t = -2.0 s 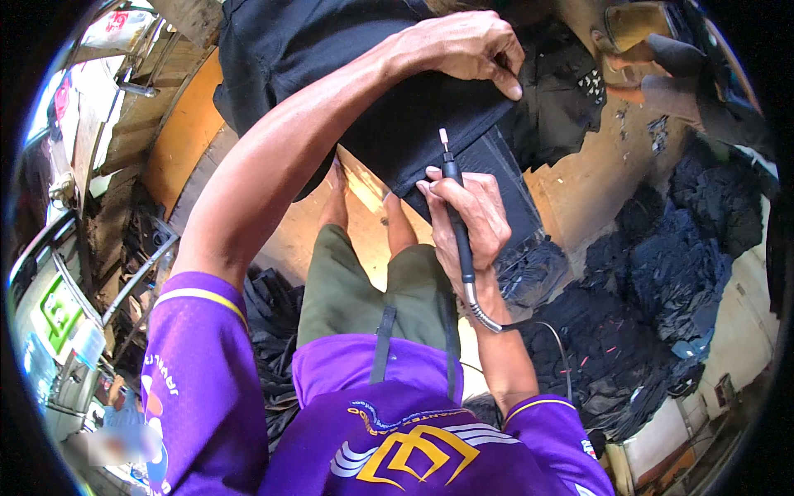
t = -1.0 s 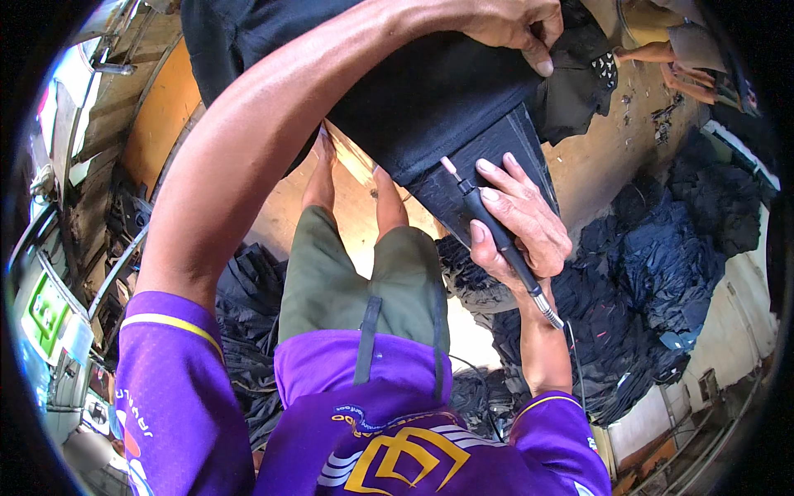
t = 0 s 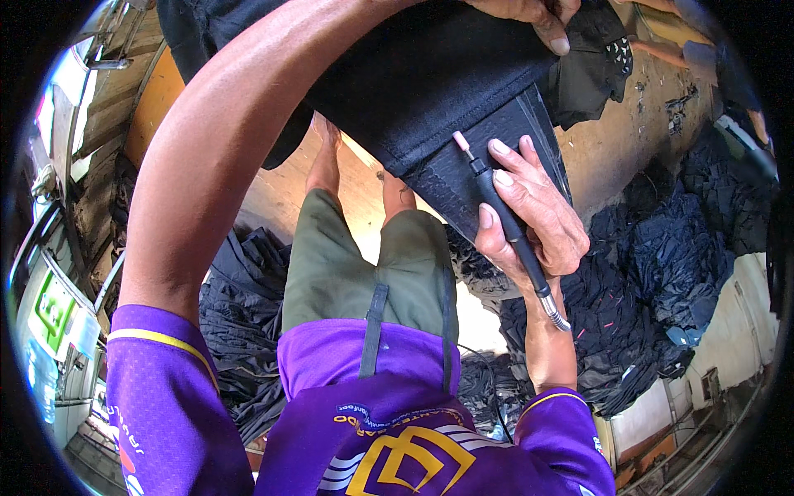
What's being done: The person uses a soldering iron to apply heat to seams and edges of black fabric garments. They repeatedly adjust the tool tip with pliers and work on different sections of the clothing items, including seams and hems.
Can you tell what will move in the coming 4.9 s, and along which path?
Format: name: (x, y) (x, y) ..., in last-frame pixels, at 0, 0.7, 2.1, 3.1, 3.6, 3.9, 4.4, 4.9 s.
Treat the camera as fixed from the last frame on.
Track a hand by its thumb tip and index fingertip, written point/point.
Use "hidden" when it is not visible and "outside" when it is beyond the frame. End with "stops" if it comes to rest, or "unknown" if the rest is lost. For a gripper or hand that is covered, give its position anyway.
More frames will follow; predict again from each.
black pen-shaped rotary tool with pink tip: (506, 218) (524, 210) (518, 214) (491, 245) (471, 250) (479, 247) (493, 241) (506, 237)
black shorts: (378, 60) (380, 60) (381, 63) (373, 58) (373, 73) (376, 76) (378, 73) (371, 63)
left hand: (559, 47)/(557, 25) (556, 45)/(556, 26) (555, 47)/(556, 26) (362, 152)/(360, 148) (363, 154)/(358, 146) stops
right hand: (483, 199)/(497, 173) (506, 189)/(525, 156) (497, 192)/(513, 164) (468, 224)/(480, 196) (451, 230)/(451, 205) (457, 226)/(463, 199) (471, 217)/(484, 189) (486, 209)/(503, 183)

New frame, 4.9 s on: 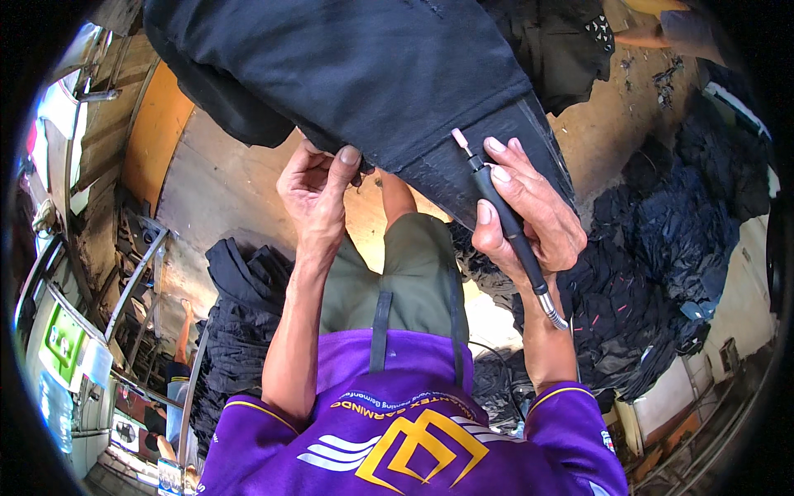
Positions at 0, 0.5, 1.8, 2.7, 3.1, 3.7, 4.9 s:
black pen-shaped rotary tool with pink tip: (507, 219) (521, 211) (490, 230) (600, 220) (539, 132) (575, 212) (507, 165)
black shorts: (354, 64) (354, 62) (355, 59) (323, 22) (320, 13) (382, 58) (391, 35)
left hand: (351, 150)/(344, 147) (349, 149)/(343, 149) (357, 146)/(351, 155) (299, 154)/(279, 118) outside (224, 33)/(200, 18) (366, 20)/(374, 24)
right hand: (484, 195)/(498, 165) (498, 189)/(515, 157) (465, 211)/(471, 183) (614, 181)/(609, 144) (490, 72)/(531, 54) (564, 172)/(584, 161) (433, 115)/(533, 92)

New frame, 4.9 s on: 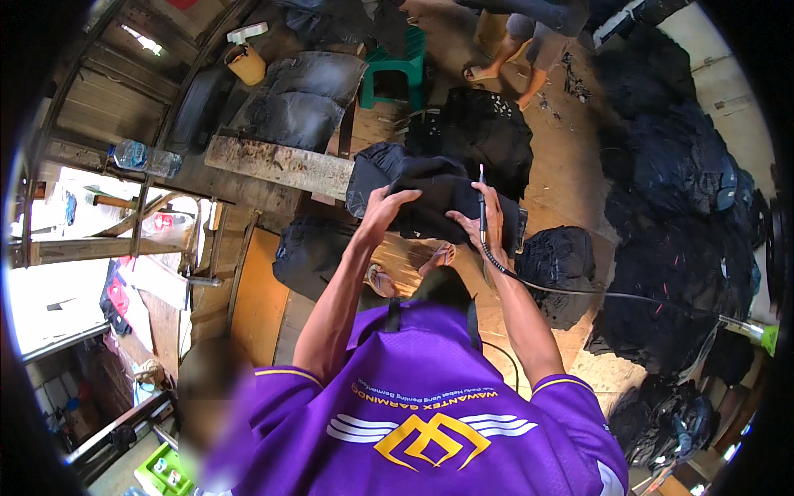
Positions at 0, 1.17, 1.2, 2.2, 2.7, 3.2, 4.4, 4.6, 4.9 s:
black pen-shaped rotary tool with pink tip: (483, 215) (430, 199) (430, 200) (412, 203) (409, 196) (412, 198) (457, 196) (463, 187) (462, 188)
black shorts: (422, 196) (387, 194) (386, 195) (376, 190) (376, 189) (376, 189) (394, 190) stops
left hand: (418, 194)/(418, 194) (390, 207)/(371, 188) (390, 208)/(371, 188) (394, 215)/(367, 183) unknown
right hand: (450, 215)/(472, 186) (411, 198)/(404, 186) (411, 201)/(403, 188) (400, 204)/(391, 195) (398, 195)/(388, 186) (403, 198)/(391, 190) (434, 189)/(431, 179) (440, 182)/(437, 172) (440, 186)/(437, 175)

